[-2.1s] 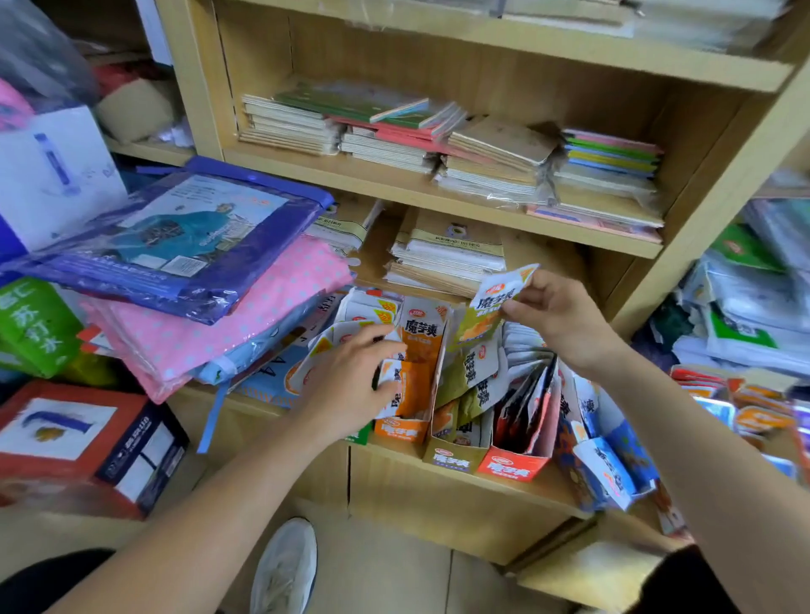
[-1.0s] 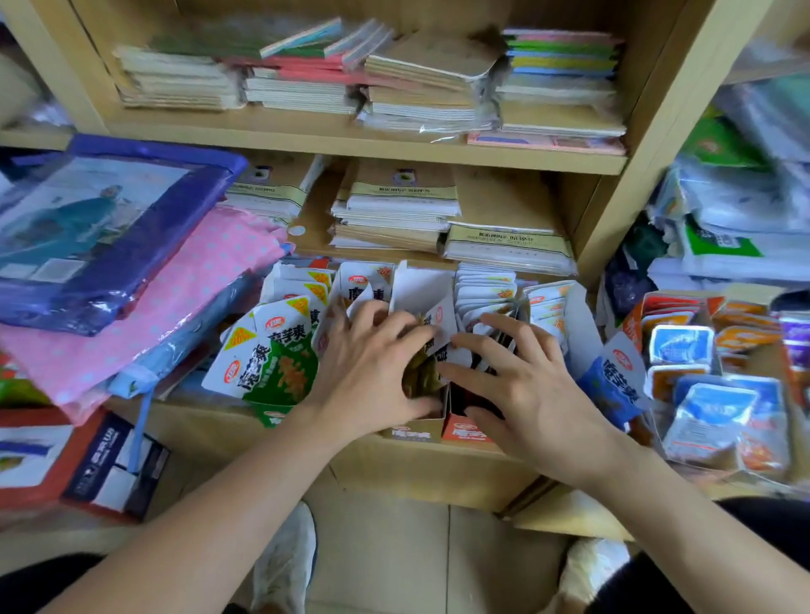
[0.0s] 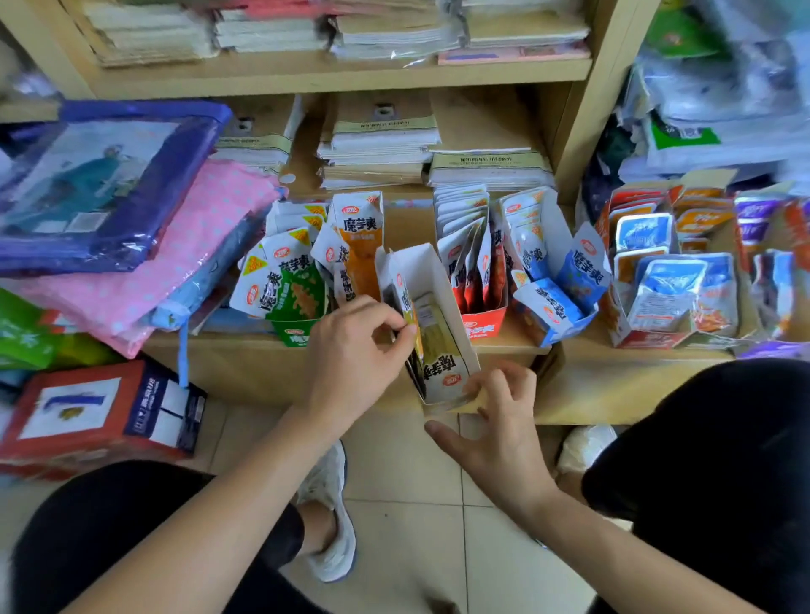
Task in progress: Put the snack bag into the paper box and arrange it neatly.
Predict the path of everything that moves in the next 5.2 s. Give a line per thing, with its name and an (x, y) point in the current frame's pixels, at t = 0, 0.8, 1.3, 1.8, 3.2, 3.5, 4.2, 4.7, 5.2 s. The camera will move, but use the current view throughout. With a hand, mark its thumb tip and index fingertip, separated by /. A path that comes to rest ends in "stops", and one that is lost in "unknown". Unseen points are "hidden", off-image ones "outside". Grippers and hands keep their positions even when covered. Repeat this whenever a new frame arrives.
olive-gold snack display box: (430, 329) (433, 354) (468, 342) (476, 331) (439, 388) (445, 407) (481, 370) (454, 380) (437, 340)
olive-gold snack packet: (408, 317) (405, 326) (467, 377) (489, 368) (357, 369) (419, 380) (410, 339) (359, 368) (320, 371)
left hand: (410, 324)/(399, 333) (405, 338)/(358, 287) (447, 388)/(424, 299) (484, 413)/(412, 326) (364, 348)/(347, 319) (436, 379)/(433, 340) (347, 385)/(327, 360) (388, 393)/(373, 398) (360, 369)/(358, 389)
right hand: (430, 426)/(467, 387) (453, 437)/(487, 375) (523, 367)/(505, 286) (471, 328)/(519, 235) (487, 376)/(492, 353) (462, 407)/(489, 356) (503, 377)/(546, 322) (471, 392)/(526, 328) (421, 378)/(482, 271)

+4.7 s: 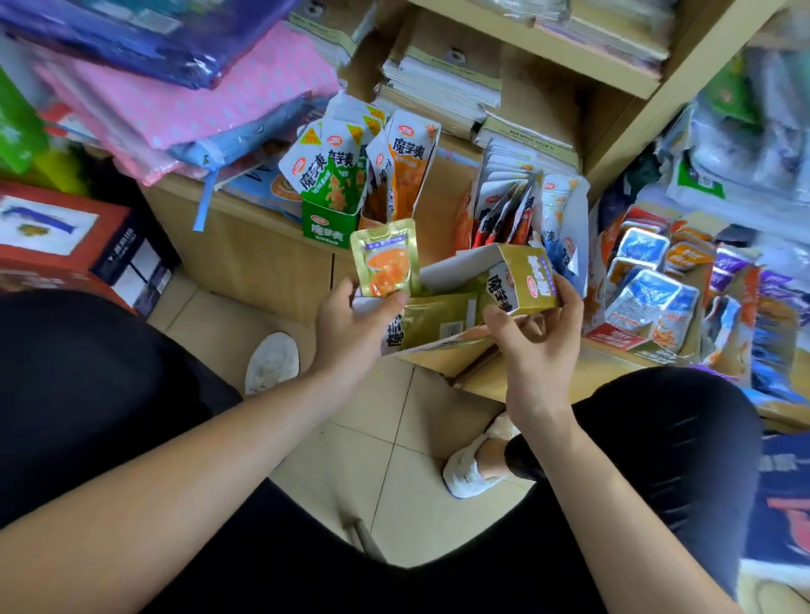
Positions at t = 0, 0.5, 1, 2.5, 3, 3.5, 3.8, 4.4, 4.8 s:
olive-gold snack display box: (466, 300) (468, 258) (444, 266) (427, 281) (439, 282) (434, 288) (438, 285) (447, 249) (451, 224)
red snack packet: hidden hidden hidden hidden (496, 297) (483, 270) (562, 277) (458, 339) (445, 315)
olive-gold snack packet: (386, 263) (319, 261) (301, 249) (353, 184) (361, 197) (358, 198) (388, 176) (549, 157) (553, 146)
left hand: (405, 293)/(387, 294) (385, 265)/(376, 283) (418, 267)/(395, 266) (372, 254)/(372, 246) (379, 263)/(381, 254) (375, 267)/(377, 254) (381, 250)/(378, 238) (458, 195)/(446, 166) (471, 183)/(478, 129)
right hand: (488, 305)/(542, 275) (459, 273)/(540, 203) (450, 287)/(514, 219) (466, 302)/(468, 292) (502, 257)/(510, 250) (520, 229)/(514, 239) (631, 252)/(628, 256) (507, 324)/(504, 327) (495, 302)/(496, 307)

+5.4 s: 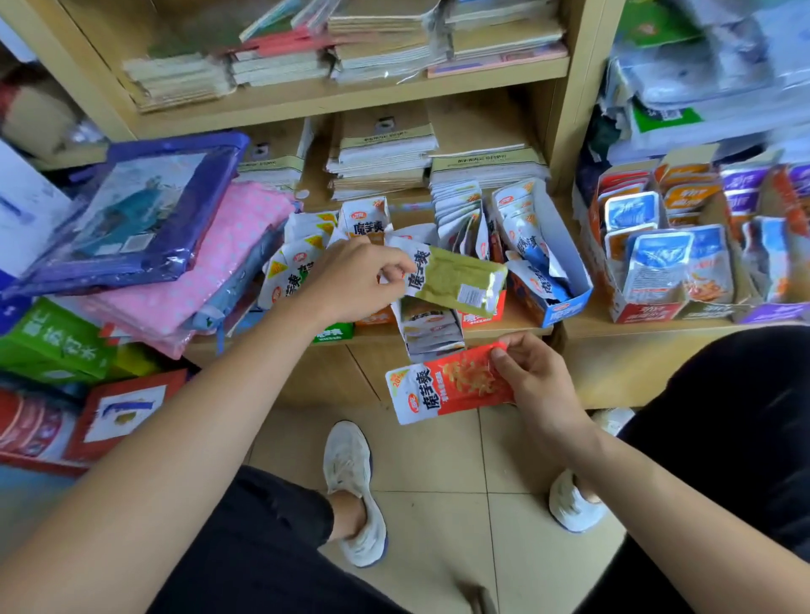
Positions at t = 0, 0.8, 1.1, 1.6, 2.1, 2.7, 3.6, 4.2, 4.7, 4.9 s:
olive-gold snack display box: (428, 310) (424, 301) (413, 278) (412, 267) stops
red snack packet: (452, 381) (537, 371) (553, 344) (486, 322) (534, 204) (471, 251) hidden hidden hidden hidden
bunch of red snack packets: (471, 238) (471, 238) (471, 238) (471, 238) (472, 250) (458, 263) (488, 246) (488, 245) (477, 253) (474, 251)
left hand: (403, 277)/(419, 271) (443, 374)/(437, 335) (405, 318)/(400, 307) (453, 306)/(452, 291) (469, 252)/(470, 211) (461, 267)/(460, 240) (465, 253)/(464, 212) (461, 246)/(466, 197) (460, 239)/(470, 207) (439, 239)/(460, 209)
right hand: (493, 347)/(493, 355) (592, 328)/(586, 332) (610, 323)/(613, 327) (535, 349)/(542, 326) (545, 194)/(555, 197) (478, 270)/(480, 246) (505, 266)/(508, 245) (503, 274)/(496, 245) (501, 269)/(509, 230) (504, 270)/(513, 237)

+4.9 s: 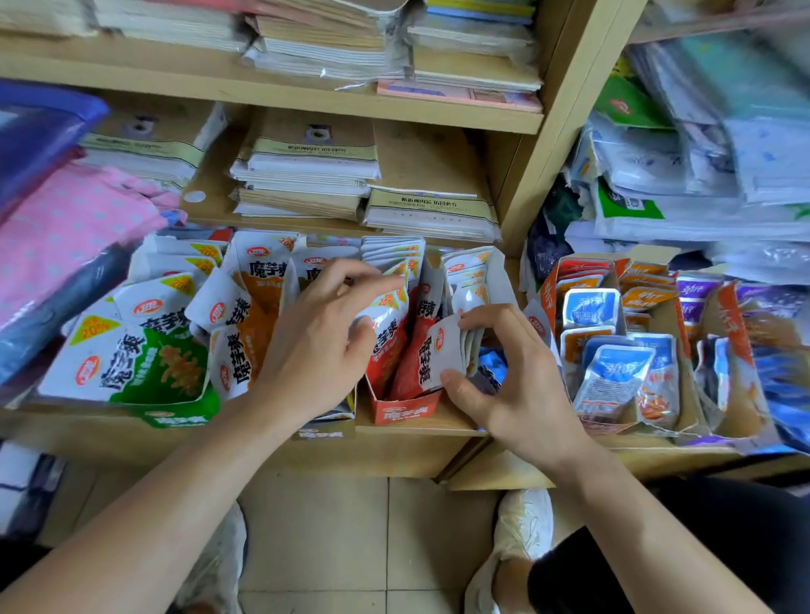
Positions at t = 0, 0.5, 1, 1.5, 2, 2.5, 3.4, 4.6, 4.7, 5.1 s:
bunch of red snack packets: (409, 339) (409, 328) (400, 342) (383, 349) (350, 348) (328, 356) stops
bunch of green snack packets: (129, 352) (129, 352) (129, 352) (129, 352) (129, 352) (129, 352) (129, 352) (141, 331) (149, 335) (158, 345)
left hand: (363, 317)/(397, 280) (430, 348)/(424, 276) (372, 320)/(398, 284) (213, 306)/(227, 271) (272, 406)/(292, 355) (223, 352)/(203, 283) (225, 357)/(237, 321) (132, 343)/(103, 278) (139, 346)/(128, 292) (142, 363)/(143, 342)
right hand: (445, 373)/(462, 332) (408, 379)/(439, 285) (405, 373)/(436, 278) (381, 353)/(394, 319) (331, 355)/(361, 291) (273, 262)/(272, 222) (261, 292)/(252, 279) (191, 358)/(189, 257) (182, 370)/(166, 275) (203, 309)/(220, 275)

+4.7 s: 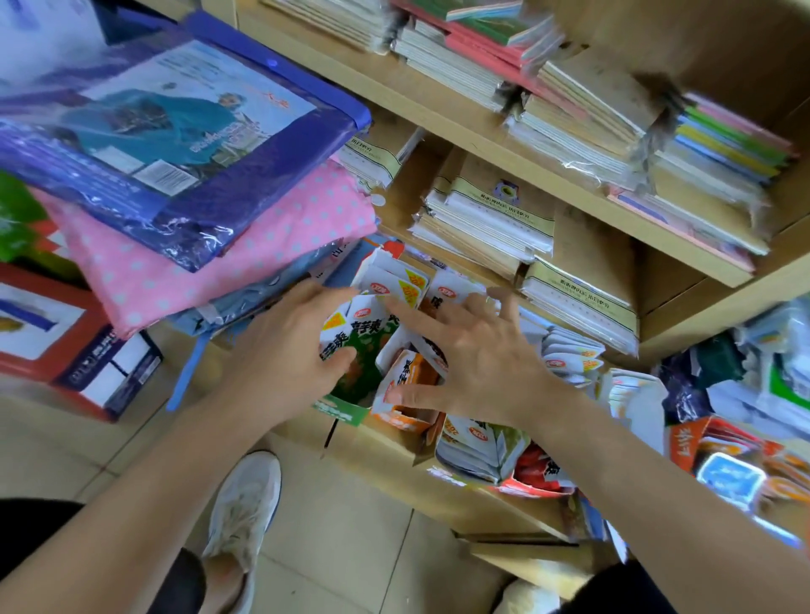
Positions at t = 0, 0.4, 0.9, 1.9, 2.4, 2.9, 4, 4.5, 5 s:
bunch of green snack packets: (354, 335) (373, 355) (370, 339) (349, 374) (343, 382) (348, 377) (348, 394) (351, 378) (335, 335)
left hand: (351, 345)/(358, 296) (365, 370)/(373, 353) (379, 368)/(374, 326) (363, 375)/(355, 371) (353, 379)/(350, 374) (345, 378)/(350, 369) (320, 409)/(343, 397) (344, 366)/(318, 376) (300, 325)/(287, 313)
right hand: (392, 390)/(395, 296) (421, 342)/(431, 312) (426, 367)/(395, 324) (395, 302)/(412, 333) (405, 266)/(419, 272) (403, 304)/(402, 275) (391, 391)/(379, 388) (413, 322)/(405, 326) (419, 370)/(396, 323)

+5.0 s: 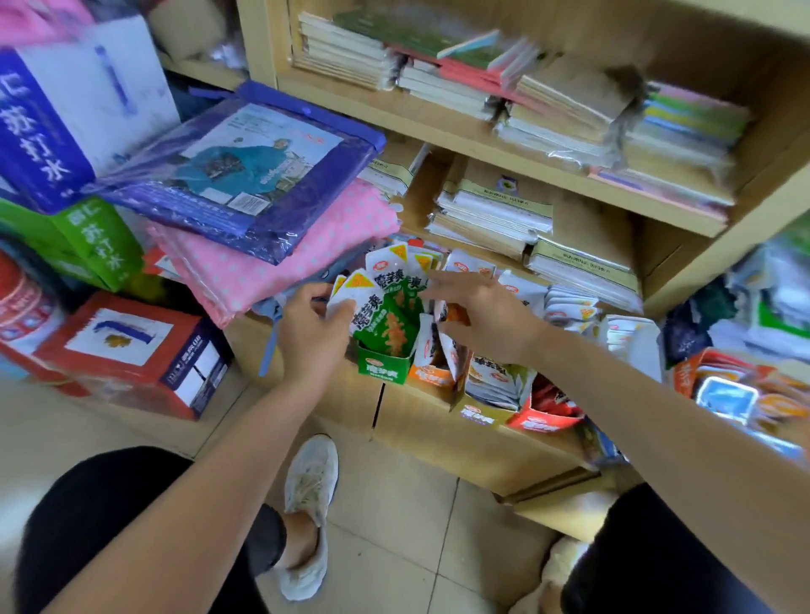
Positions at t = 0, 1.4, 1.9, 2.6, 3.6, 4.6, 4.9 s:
bunch of red snack packets: (554, 396) (588, 376) (583, 387) (572, 399) stops
bunch of green snack packets: (377, 304) (414, 311) stops
bunch of blue snack packets: hidden (687, 417) (685, 409) (686, 408) (692, 413) (703, 424) (683, 407)
left hand: (350, 301)/(340, 293) (577, 367)/(608, 340) (588, 387)/(599, 365) (626, 358)/(659, 379) (625, 371)/(628, 360) (649, 396)/(653, 396) (631, 343)/(638, 343)
right hand: (444, 325)/(422, 291) (701, 423)/(719, 392) (664, 423)/(674, 369) (648, 403)/(695, 357) (676, 420)/(700, 420) (646, 426)/(694, 401) (645, 427)/(688, 397)

